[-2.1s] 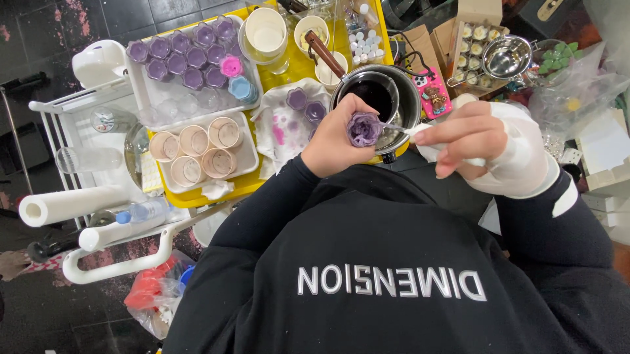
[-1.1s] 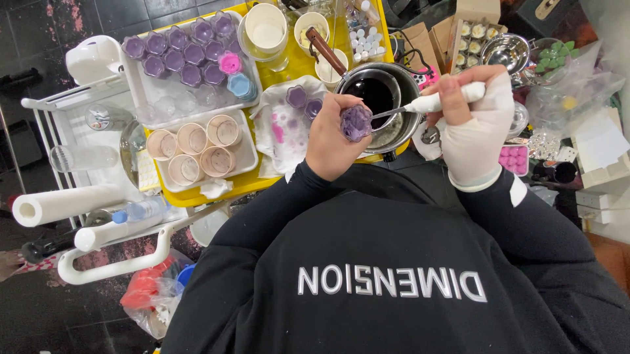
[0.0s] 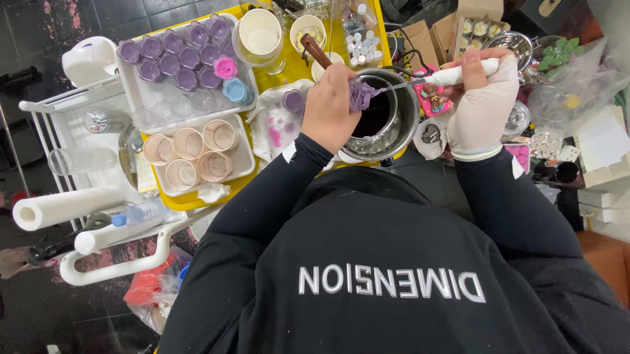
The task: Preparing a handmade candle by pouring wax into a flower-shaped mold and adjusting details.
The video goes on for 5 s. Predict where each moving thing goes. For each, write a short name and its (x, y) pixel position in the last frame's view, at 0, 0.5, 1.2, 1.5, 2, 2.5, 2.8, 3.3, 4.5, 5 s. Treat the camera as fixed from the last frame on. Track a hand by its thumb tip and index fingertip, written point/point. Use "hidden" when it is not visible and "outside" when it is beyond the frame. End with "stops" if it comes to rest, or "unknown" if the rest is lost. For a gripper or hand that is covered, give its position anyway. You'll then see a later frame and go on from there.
purple flower-shaped mold: (358, 95) (351, 97) (341, 99) (336, 112) (335, 129) (355, 109) (355, 110) (347, 102) (351, 108) (357, 104)
white-handled metal spatula: (431, 80) (424, 98) (412, 101) (406, 94) (402, 95) (405, 96) (404, 101) (419, 95) (412, 103) (421, 114)
left hand: (353, 107)/(349, 77) (340, 109)/(347, 78) (342, 110)/(337, 79) (345, 123)/(334, 94) (350, 137)/(332, 111) (351, 119)/(356, 92) (345, 114)/(360, 94) (345, 119)/(355, 86) (341, 117)/(357, 90) (344, 110)/(362, 85)
right hand: (476, 51)/(476, 57) (438, 95)/(448, 92) (421, 96)/(426, 89) (413, 81)/(421, 75) (409, 89)/(413, 82) (409, 97)/(416, 89) (413, 105)/(415, 95) (439, 89)/(448, 81) (432, 110)/(446, 105) (438, 126)/(446, 126)

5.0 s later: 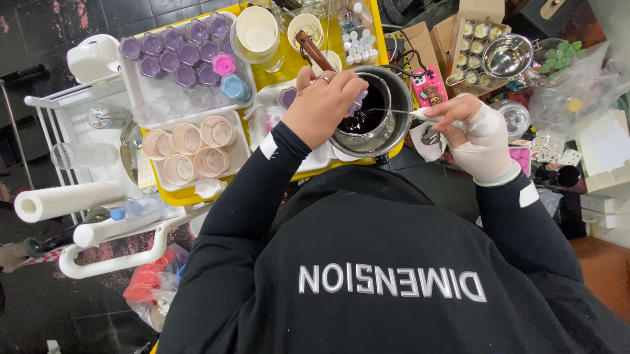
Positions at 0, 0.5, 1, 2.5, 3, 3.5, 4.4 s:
white-handled metal spatula: (419, 113) (408, 105) (404, 122) (419, 144) (388, 139) (407, 131) (399, 140)
left hand: (343, 108)/(361, 84) (339, 110)/(355, 85) (353, 121)/(360, 86) (372, 115)/(349, 94) (362, 123)/(353, 95) (362, 121)/(348, 93) (371, 119)/(347, 96)
right hand: (435, 125)/(444, 125) (425, 119)/(438, 115) (416, 142)/(435, 128) (415, 155)/(429, 155) (391, 170)/(386, 164) (399, 158)/(408, 151) (395, 161)/(407, 164)

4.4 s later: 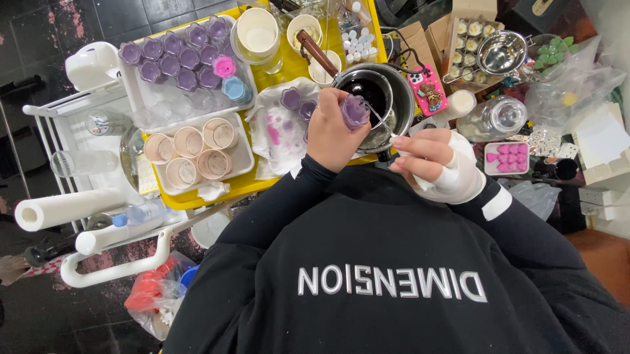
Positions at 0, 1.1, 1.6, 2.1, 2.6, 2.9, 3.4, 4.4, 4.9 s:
purple flower-shaped mold: (354, 112) (354, 117) (353, 115) (353, 114) (350, 113) (351, 109) (354, 112) (350, 114) (338, 114)
white-handled metal spatula: (395, 139) (405, 109) (409, 114) (400, 136) (414, 120) (403, 140) (397, 139) (407, 110) (439, 102)
left hand: (367, 119)/(343, 96) (368, 121)/(347, 103) (366, 122)/(345, 101) (366, 125)/(343, 98) (359, 127)/(341, 96) (365, 117)/(340, 92) (368, 120)/(342, 97) (365, 117)/(339, 99) (359, 116)/(330, 99)
right hand: (391, 159)/(403, 162) (418, 106)/(425, 102) (426, 111)/(435, 104) (399, 151)/(416, 148) (425, 133)/(439, 125) (400, 157)/(416, 155) (392, 155)/(404, 158) (432, 99)/(436, 96) (477, 93)/(477, 93)

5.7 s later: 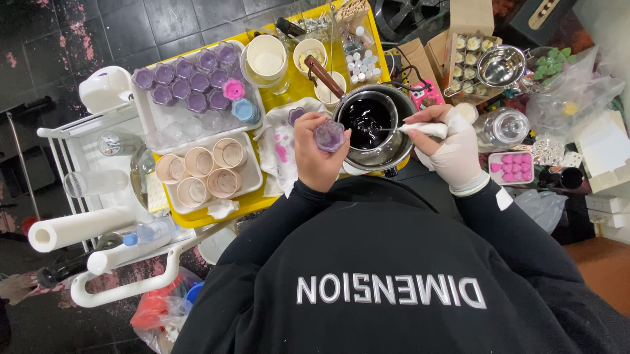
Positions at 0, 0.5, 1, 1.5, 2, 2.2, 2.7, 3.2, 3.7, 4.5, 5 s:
purple flower-shaped mold: (330, 136) (326, 136) (331, 132) (330, 129) (349, 119) (356, 118) stops
white-handled metal spatula: (406, 129) (417, 120) (417, 115) (430, 108) (439, 112) (421, 129) (400, 149) (397, 148) (397, 146) (397, 153) (397, 152)
left hand: (349, 135)/(323, 119) (344, 134)/(318, 120) (346, 136)/(320, 114) (350, 133)/(325, 112) (361, 127)/(343, 108) (366, 128)/(350, 105) stops
right hand: (410, 132)/(417, 117) (428, 121)/(440, 105) (424, 119)/(436, 107) (459, 96)/(464, 94) (469, 110)/(475, 111) (436, 135)/(447, 135) (398, 167)/(414, 167) (392, 169)/(405, 172) (391, 165)/(402, 167) (393, 171)/(406, 176) (393, 170)/(402, 173)

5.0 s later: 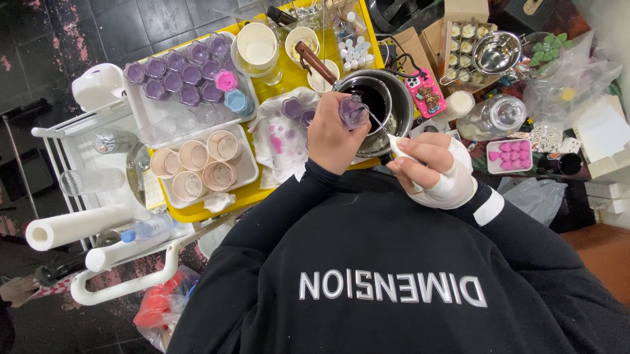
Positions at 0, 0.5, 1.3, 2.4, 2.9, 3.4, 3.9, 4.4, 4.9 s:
purple flower-shaped mold: (353, 112) (352, 118) (353, 120) (354, 122) (356, 123) (356, 124) (355, 124) (355, 125) (350, 122)
white-handled metal spatula: (393, 141) (390, 137) (394, 150) (405, 125) (405, 133) (405, 142) (407, 136) (408, 127) (409, 129)
left hand: (366, 119)/(347, 99) (363, 122)/(346, 101) (366, 126)/(346, 103) stops
right hand: (389, 160)/(398, 162) (390, 150)/(404, 146) (394, 169)/(407, 164) (415, 140)/(431, 131) (410, 152)/(426, 143) (408, 159)/(422, 152) (412, 149)/(431, 142) (425, 115)/(438, 116) (422, 130)/(438, 131)

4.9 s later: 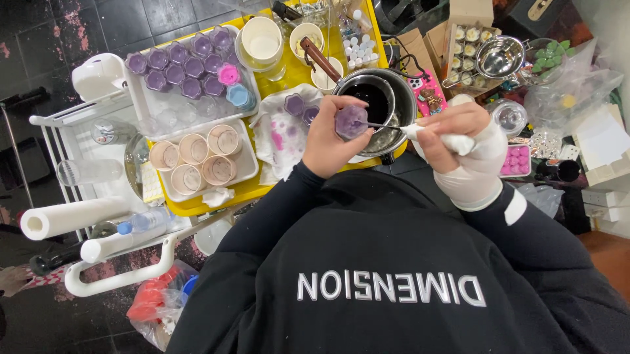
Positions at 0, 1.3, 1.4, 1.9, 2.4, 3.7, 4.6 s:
purple flower-shaped mold: (351, 122) (353, 147) (354, 146) (356, 131) (362, 116) (326, 144) (325, 129)
white-handled metal spatula: (409, 131) (414, 131) (415, 129) (417, 116) (426, 106) (417, 108) (422, 103)
left hand: (368, 131)/(351, 103) (357, 169)/(362, 142) (357, 167)/(362, 141) (364, 145)/(358, 118) (362, 128)/(356, 101) (351, 145)/(317, 128) (321, 146)/(318, 115)
right hand: (423, 132)/(438, 134) (432, 138)/(446, 136) (435, 130)/(447, 129) (438, 105)/(456, 97) (459, 87)/(464, 87) (428, 106)/(439, 94) (437, 102)/(450, 91)

